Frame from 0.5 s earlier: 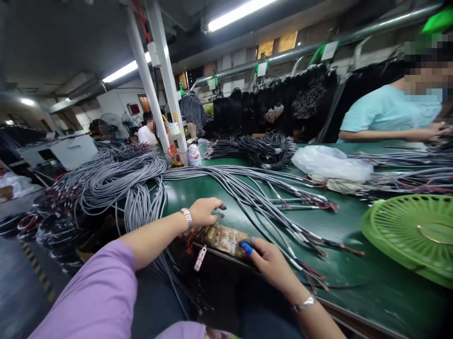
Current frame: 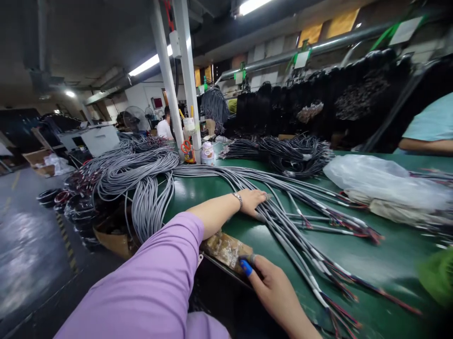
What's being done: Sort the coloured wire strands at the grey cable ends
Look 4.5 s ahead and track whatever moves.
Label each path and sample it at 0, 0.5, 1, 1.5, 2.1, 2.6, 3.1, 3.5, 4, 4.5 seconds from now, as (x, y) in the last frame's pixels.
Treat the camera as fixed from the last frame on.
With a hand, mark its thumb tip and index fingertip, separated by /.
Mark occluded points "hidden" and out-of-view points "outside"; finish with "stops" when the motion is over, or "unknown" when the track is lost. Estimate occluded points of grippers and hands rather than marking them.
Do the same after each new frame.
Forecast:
bundle of grey cables: (273, 215) (282, 227) (281, 235) (256, 176) (40, 221) (109, 241) (154, 254) (154, 281) (160, 270) (166, 268)
left hand: (263, 218)/(270, 198) (268, 224)/(271, 215) (267, 228)/(267, 223) (263, 180)/(260, 180) (24, 197)/(31, 201) unknown
right hand: (244, 264)/(249, 278) (245, 266)/(248, 278) (245, 261)/(248, 272) (247, 260)/(249, 266) (246, 259)/(246, 258) unknown

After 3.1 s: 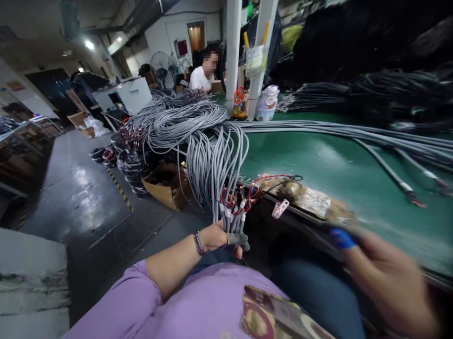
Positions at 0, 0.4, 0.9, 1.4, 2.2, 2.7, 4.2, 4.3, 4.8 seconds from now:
bundle of grey cables: (230, 198) (230, 220) (234, 212) (237, 211) (236, 216) (233, 211) (230, 209) (230, 209) (233, 212)
left hand: (249, 238)/(245, 246) (264, 270)/(263, 261) (260, 239)/(257, 238) (260, 230)/(254, 236) (268, 251)/(257, 251) (255, 225)/(251, 234) (251, 223)/(247, 233) (253, 224)/(247, 234) (256, 225)/(250, 238)
right hand: (313, 240)/(305, 233) (255, 235)/(248, 235) (256, 226)/(255, 236) (257, 235)/(262, 237) (256, 235)/(260, 241) (261, 227)/(262, 233) (262, 228)/(265, 238) (265, 225)/(265, 235) (257, 225)/(259, 232)

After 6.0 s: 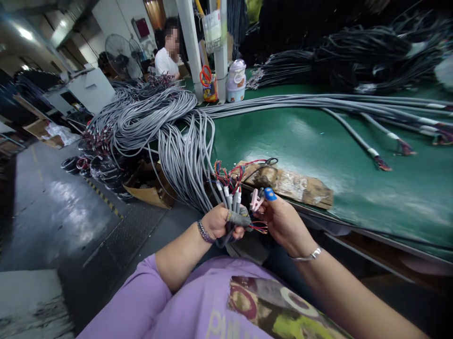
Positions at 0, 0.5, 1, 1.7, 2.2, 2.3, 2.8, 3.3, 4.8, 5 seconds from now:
bundle of grey cables: (225, 198) (230, 199) (226, 206) (228, 199) (225, 211) (225, 215) (223, 208) (224, 207) (225, 210) (222, 212)
left hand: (249, 220)/(242, 221) (251, 222)/(248, 221) (248, 228)/(242, 228) (254, 221)/(248, 220) (256, 230)/(246, 233) (256, 231)/(246, 237) (258, 218)/(251, 228) (257, 217)/(252, 227) (255, 220)/(252, 229) (253, 221)/(249, 231)
right hand: (265, 190)/(259, 203) (263, 187)/(252, 199) (271, 188)/(254, 200) (262, 189)/(251, 197) (265, 191)/(253, 199) (258, 195)/(252, 199) (263, 193)/(253, 202) (268, 190)/(253, 204) (266, 189)/(253, 195) (271, 191)/(253, 197)

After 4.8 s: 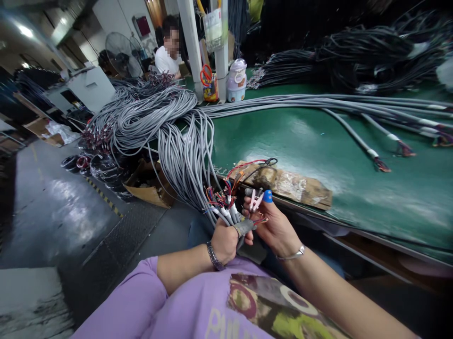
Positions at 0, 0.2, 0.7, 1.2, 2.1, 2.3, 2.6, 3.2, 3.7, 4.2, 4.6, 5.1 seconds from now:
bundle of grey cables: (224, 210) (221, 212) (220, 216) (222, 218) (218, 213) (220, 214) (217, 212) (221, 214) (215, 212) (217, 215) (215, 213) (219, 214)
left hand: (253, 219)/(250, 229) (252, 221)/(248, 231) (250, 223)/(246, 234) (254, 232)/(249, 241) (247, 223)/(244, 232) (249, 225)/(245, 235) (244, 221)/(241, 231) (249, 231)/(244, 237) (242, 221)/(239, 230) (244, 224)/(240, 234) (242, 220)/(240, 229) (249, 229)/(243, 236)
right hand: (265, 189)/(252, 195) (270, 191)/(253, 197) (252, 222)/(249, 225) (247, 226)/(249, 231) (258, 217)/(252, 224) (249, 226)/(251, 230) (249, 226)/(250, 232) (241, 225)/(246, 231) (253, 220)/(254, 228) (240, 224)/(245, 230) (256, 212)/(257, 216) (240, 221)/(243, 225)

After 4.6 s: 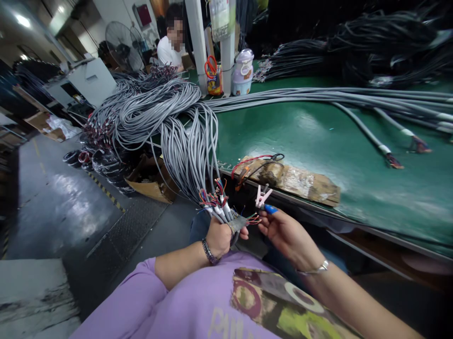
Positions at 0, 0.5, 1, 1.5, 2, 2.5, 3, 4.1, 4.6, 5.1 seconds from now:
bundle of grey cables: (219, 208) (224, 209) (220, 209) (219, 207) (222, 207) (222, 204) (229, 196) (230, 194) (229, 198) (226, 201)
left hand: (248, 216)/(244, 225) (254, 224)/(248, 232) (249, 218)/(243, 227) (248, 215)/(243, 224) (251, 217)/(244, 226) (252, 219)/(244, 225) (259, 214)/(253, 216) (255, 213)/(253, 216) (259, 216)/(253, 221) (258, 213)/(249, 219)
right hand: (262, 208)/(262, 212) (246, 217)/(248, 221) (250, 215)/(246, 216) (250, 214)/(255, 222) (248, 215)/(248, 217) (279, 193)/(265, 203) (272, 185)/(253, 195) (271, 185)/(255, 195) (279, 184)/(257, 195) (269, 186)/(258, 194)

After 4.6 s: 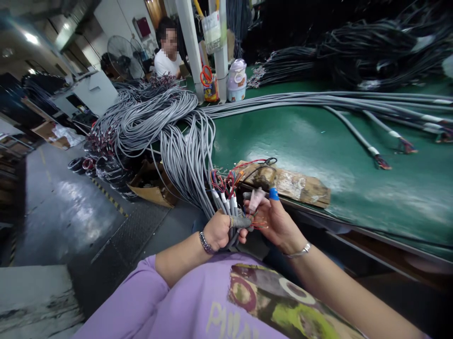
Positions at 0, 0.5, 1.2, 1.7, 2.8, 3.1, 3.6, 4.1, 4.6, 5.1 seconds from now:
bundle of grey cables: (225, 202) (222, 205) (218, 208) (219, 206) (218, 209) (220, 206) (220, 209) (230, 220) (224, 214) (219, 214)
left hand: (253, 219)/(248, 223) (251, 215)/(244, 222) (246, 217)/(243, 224) (247, 212)/(245, 222) (246, 216)/(245, 226) (248, 210)/(245, 221) (248, 214)/(245, 227) (265, 240)/(255, 244) (254, 225)/(248, 235) (249, 224)/(245, 234)
right hand: (271, 187)/(252, 198) (262, 189)/(253, 197) (262, 189)/(255, 196) (262, 191)/(254, 197) (264, 192)/(254, 200) (266, 189)/(250, 199) (269, 193)/(251, 207) (246, 225)/(248, 229) (252, 226)/(254, 229) (258, 212)/(257, 214)

